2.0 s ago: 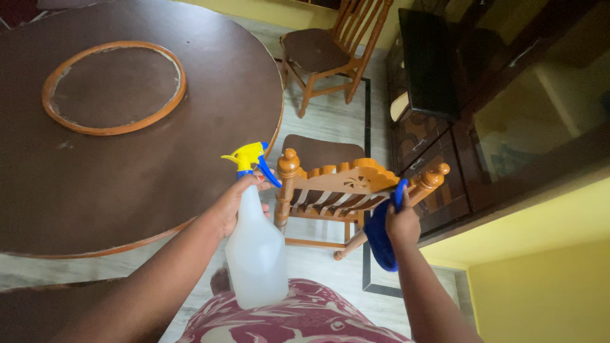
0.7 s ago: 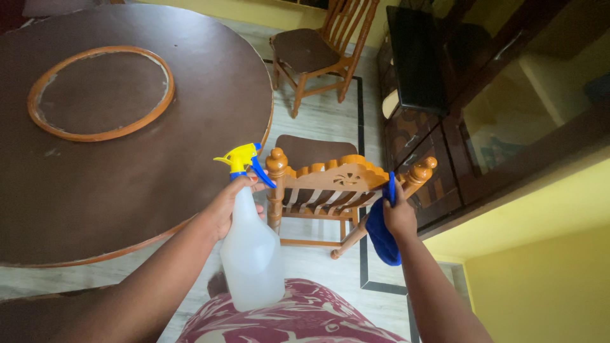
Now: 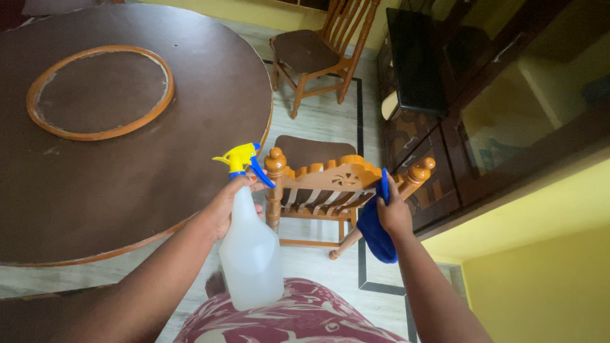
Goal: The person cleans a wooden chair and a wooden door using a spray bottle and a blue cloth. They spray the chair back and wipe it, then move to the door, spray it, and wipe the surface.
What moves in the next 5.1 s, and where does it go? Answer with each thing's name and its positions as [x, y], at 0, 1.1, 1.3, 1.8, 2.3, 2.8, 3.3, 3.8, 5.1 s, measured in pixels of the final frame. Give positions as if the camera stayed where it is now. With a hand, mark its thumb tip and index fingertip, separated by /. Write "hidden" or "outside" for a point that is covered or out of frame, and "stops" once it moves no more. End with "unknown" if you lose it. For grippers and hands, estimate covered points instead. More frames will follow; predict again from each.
blue cloth: [377, 225] [380, 224] [378, 225] [372, 223] [372, 220] [367, 220] [357, 219] [354, 215] [321, 213]
left hand: [251, 178]/[265, 174] [255, 180]/[267, 175] [255, 180]/[267, 176] [252, 180]/[265, 176] [248, 180]/[257, 179] [252, 181]/[264, 176] [251, 180]/[262, 176] [254, 180]/[265, 176] [239, 181]/[253, 176]
right hand: [379, 199]/[389, 171] [380, 195]/[390, 169] [378, 196]/[387, 170] [373, 192]/[382, 167] [372, 190]/[379, 165] [366, 191]/[375, 164] [361, 186]/[369, 160] [356, 182]/[367, 152] [319, 193]/[323, 162]

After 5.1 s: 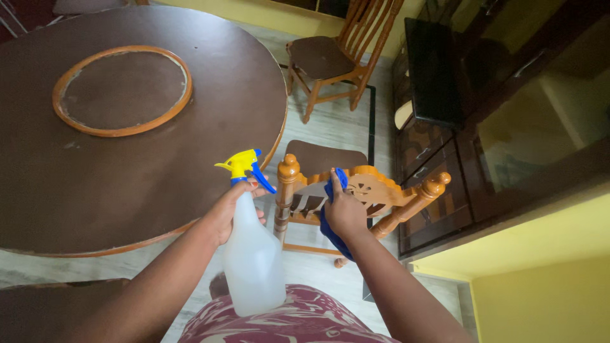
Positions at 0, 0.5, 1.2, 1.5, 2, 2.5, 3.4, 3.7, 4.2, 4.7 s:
white spray bottle with yellow and blue nozzle: [252, 246] [257, 244] [243, 247] [240, 247] [240, 259] [239, 264] [190, 278] [205, 274] [286, 260] [305, 267]
blue cloth: [331, 221] [328, 223] [308, 227] [309, 229] [334, 248] [355, 271] [324, 266] [336, 269] [395, 278] [395, 263]
left hand: [252, 186]/[265, 181] [261, 183]/[273, 179] [241, 186]/[251, 183] [237, 185]/[247, 181] [235, 196]/[244, 192] [248, 201]/[259, 197] [197, 214]/[215, 210] [203, 211]/[218, 209] [302, 256]/[305, 226] [322, 261]/[322, 236]
right hand: [330, 201]/[335, 170] [323, 200]/[327, 167] [305, 206]/[307, 174] [305, 208]/[307, 175] [329, 228]/[336, 194] [357, 246]/[370, 225] [324, 240]/[336, 222] [332, 239]/[342, 222] [391, 248]/[397, 234] [395, 232]/[396, 224]

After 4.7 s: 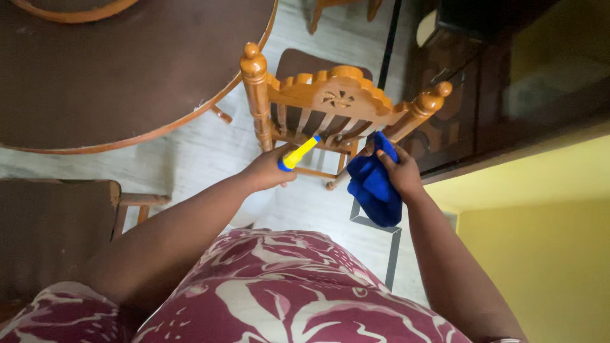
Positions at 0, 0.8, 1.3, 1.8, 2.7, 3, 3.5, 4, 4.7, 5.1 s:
white spray bottle with yellow and blue nozzle: [276, 181] [310, 162] [313, 160] [304, 154] [300, 100] [291, 106] [278, 119] stops
blue cloth: [375, 186] [364, 198] [360, 199] [352, 192] [356, 191] [356, 191] [353, 175] [342, 157] [337, 152] [320, 149]
left hand: [294, 176]/[298, 151] [324, 171]/[329, 142] [325, 173]/[329, 145] [321, 160]/[324, 123] [322, 75]/[334, 54] [313, 79]/[315, 65] [303, 94]/[301, 74] [298, 98]/[297, 70] stops
right hand: [380, 153]/[384, 146] [380, 163]/[377, 164] [377, 165]/[373, 167] [367, 158]/[364, 159] [371, 156]/[370, 157] [372, 157]/[371, 158] [370, 148]/[376, 143] [369, 131]/[365, 129] [366, 128]/[361, 124] [348, 123]/[346, 122]

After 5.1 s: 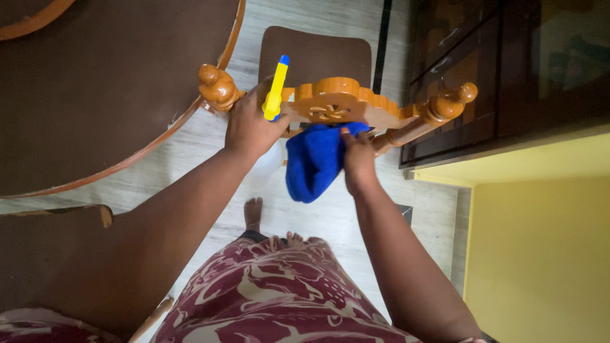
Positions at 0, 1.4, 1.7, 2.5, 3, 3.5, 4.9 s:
white spray bottle with yellow and blue nozzle: [266, 138] [267, 138] [268, 139] [270, 129] [271, 132] [272, 129] [275, 124]
blue cloth: [316, 160] [311, 160] [310, 162] [318, 167] [338, 161] [330, 161] [319, 166]
right hand: [345, 129]/[343, 125] [335, 138]/[333, 130] [331, 142]/[328, 136] [337, 148]/[336, 140] [378, 143]/[372, 131] [359, 146]/[359, 136] [338, 137]/[324, 134]

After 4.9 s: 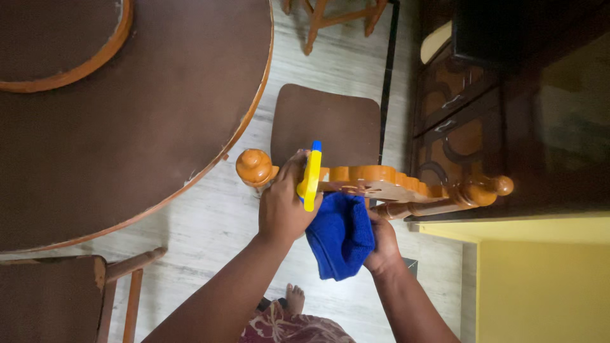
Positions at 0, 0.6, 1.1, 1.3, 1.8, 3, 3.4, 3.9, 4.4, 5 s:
white spray bottle with yellow and blue nozzle: [305, 198] [309, 199] [310, 198] [308, 195] [304, 196] [290, 222] [234, 243] [26, 339] outside outside
blue cloth: [340, 234] [335, 226] [324, 233] [319, 236] [320, 231] [381, 244] [399, 199] [422, 105] [248, 82] [12, 215]
left hand: [319, 190]/[304, 151] [320, 195]/[301, 151] [321, 197]/[302, 153] [317, 194]/[302, 152] [315, 192]/[301, 151] [310, 184]/[290, 142] [239, 203]/[216, 189] outside outside unknown
right hand: [361, 206]/[345, 201] [349, 185]/[333, 183] [325, 178]/[310, 178] [324, 193]/[310, 194] [327, 198]/[315, 200] [409, 205]/[368, 198] [444, 160]/[406, 145] [479, 51]/[433, 34] [280, 16]/[228, 7] outside

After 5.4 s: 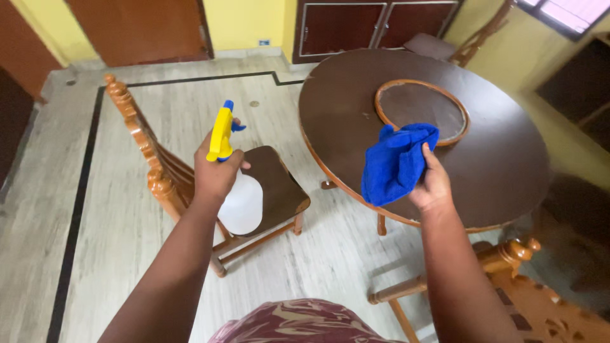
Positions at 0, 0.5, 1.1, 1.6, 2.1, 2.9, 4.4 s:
white spray bottle with yellow and blue nozzle: [236, 189] [225, 254] [133, 267] [36, 280] [55, 256] [164, 217] [87, 221]
blue cloth: [396, 164] [383, 168] [327, 147] [263, 153] [245, 117] [265, 99] [251, 107]
wooden chair with brown seat: [243, 195] [243, 195] [243, 195] [243, 195] [243, 195] [231, 177] [183, 177]
left hand: [238, 153]/[235, 124] [225, 216]/[215, 184] [124, 225]/[111, 190] [30, 238]/[17, 201] [47, 209]/[35, 185] [180, 185]/[151, 176] [66, 173]/[51, 183]
right hand: [427, 143]/[408, 136] [408, 145]/[391, 141] [349, 122]/[334, 118] [278, 126]/[268, 125] [256, 90]/[250, 88] [271, 70]/[262, 78] [254, 82]/[251, 89]

